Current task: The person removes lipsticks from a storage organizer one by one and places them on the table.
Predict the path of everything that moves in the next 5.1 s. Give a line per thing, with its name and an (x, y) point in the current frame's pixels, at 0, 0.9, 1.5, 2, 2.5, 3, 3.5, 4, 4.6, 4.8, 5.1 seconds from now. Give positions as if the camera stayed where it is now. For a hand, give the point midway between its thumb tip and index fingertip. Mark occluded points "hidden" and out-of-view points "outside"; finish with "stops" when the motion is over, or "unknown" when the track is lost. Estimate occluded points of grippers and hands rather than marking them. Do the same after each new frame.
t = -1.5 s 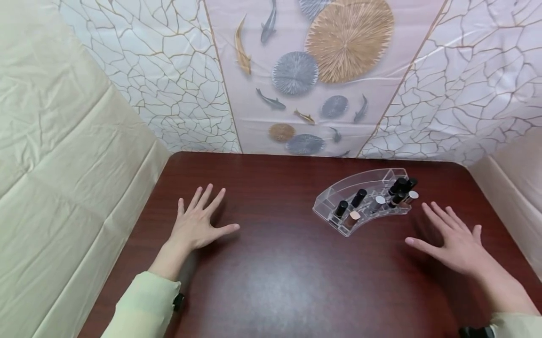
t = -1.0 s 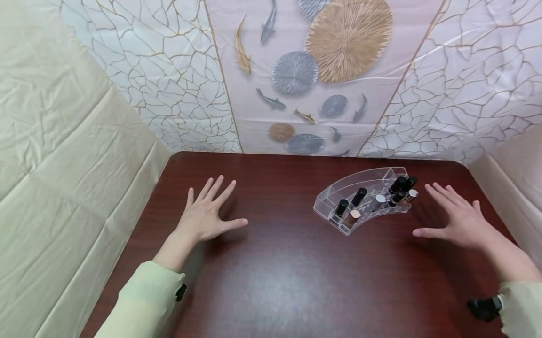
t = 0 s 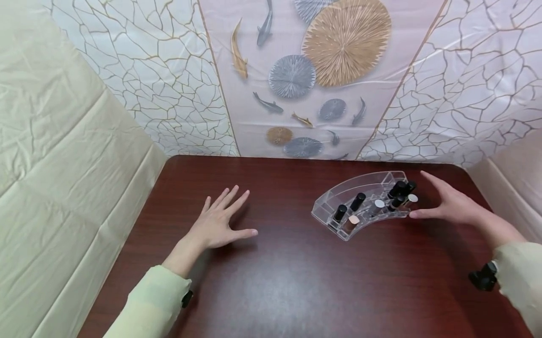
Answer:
clear curved acrylic organizer: (362, 202) (362, 202) (361, 201) (355, 201) (343, 203) (329, 204) (316, 205) (313, 205) stops
black lipstick: (340, 214) (340, 214) (340, 214) (332, 214) (318, 214) (301, 215) (285, 214) stops
rose gold lipstick: (351, 223) (351, 223) (351, 223) (343, 225) (328, 225) (311, 226) (295, 226) (290, 226) stops
black lipstick: (357, 202) (357, 202) (357, 202) (351, 202) (337, 204) (321, 205) (307, 205) stops
right hand: (419, 190) (409, 192) (404, 189) (398, 191) (387, 194) (375, 198) (363, 202) stops

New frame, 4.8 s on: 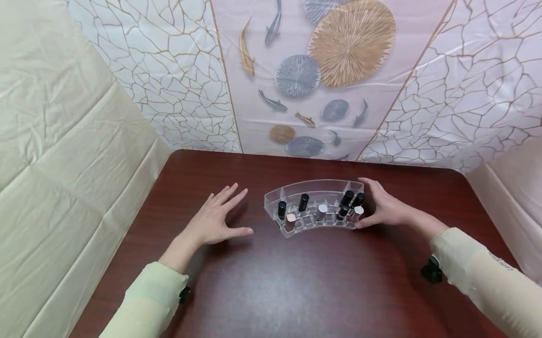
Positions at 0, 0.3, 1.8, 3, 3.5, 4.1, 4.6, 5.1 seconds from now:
clear curved acrylic organizer: (313, 204) (312, 204) (303, 201) (300, 199) (298, 198) stops
black lipstick: (282, 210) (282, 210) (268, 203) (259, 193) stops
rose gold lipstick: (290, 222) (290, 222) (275, 215) (264, 203) stops
black lipstick: (303, 203) (303, 203) (290, 199) (281, 189) stops
right hand: (362, 201) (360, 201) (349, 203) (342, 204) (340, 202) stops

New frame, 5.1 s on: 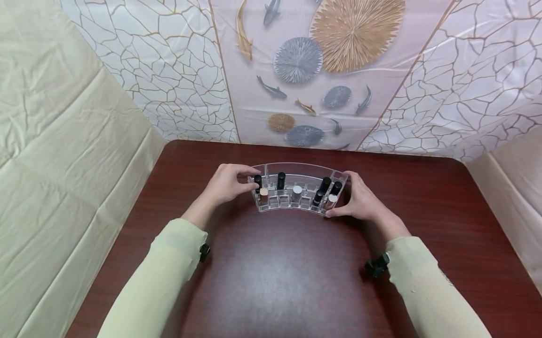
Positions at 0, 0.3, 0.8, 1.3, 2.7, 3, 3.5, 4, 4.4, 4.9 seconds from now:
black lipstick: (257, 183) (258, 183) (260, 183) (260, 180) (247, 185) (248, 196) (247, 211) (247, 220) (245, 223) (245, 225)
left hand: (264, 179) (264, 179) (267, 181) (267, 176) (254, 180) (254, 192) (254, 208) (253, 216) (252, 219) (251, 221)

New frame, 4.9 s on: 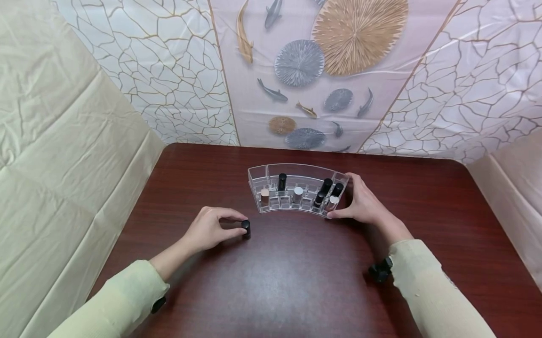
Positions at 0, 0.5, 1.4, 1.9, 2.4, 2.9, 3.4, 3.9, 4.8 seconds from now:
left hand: (252, 226) (252, 227) (257, 198) (261, 188) (265, 187) (269, 188) (271, 191) (272, 194) (273, 189)

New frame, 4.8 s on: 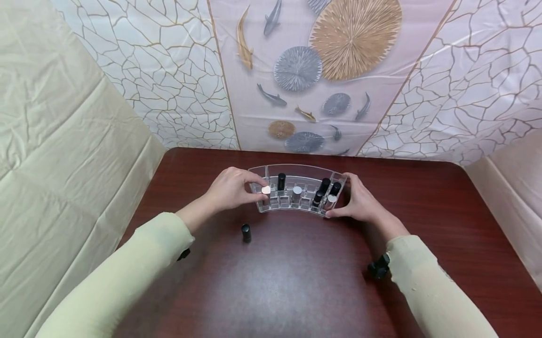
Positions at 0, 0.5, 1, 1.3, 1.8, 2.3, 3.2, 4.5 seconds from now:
rose gold lipstick: (266, 194) (265, 206) (266, 221) (266, 226) (266, 231) stops
left hand: (273, 192) (272, 205) (273, 218) (274, 222) (273, 227) (272, 228) (276, 200) (282, 180)

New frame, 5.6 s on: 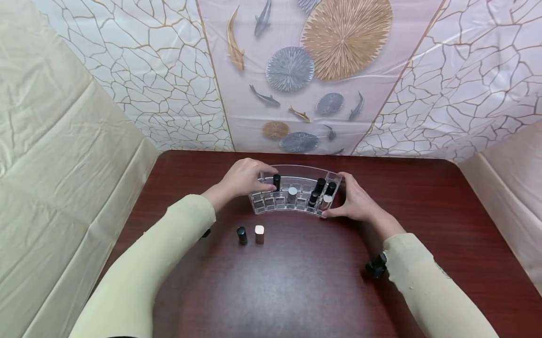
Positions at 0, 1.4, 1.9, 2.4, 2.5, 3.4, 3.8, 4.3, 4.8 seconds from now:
black lipstick: (276, 182) (277, 180) (276, 187) (277, 200) (277, 204) (282, 224) (283, 228) (282, 231) (281, 232)
left hand: (282, 181) (284, 178) (283, 183) (284, 196) (284, 200) (289, 219) (289, 224) (289, 228) (288, 229)

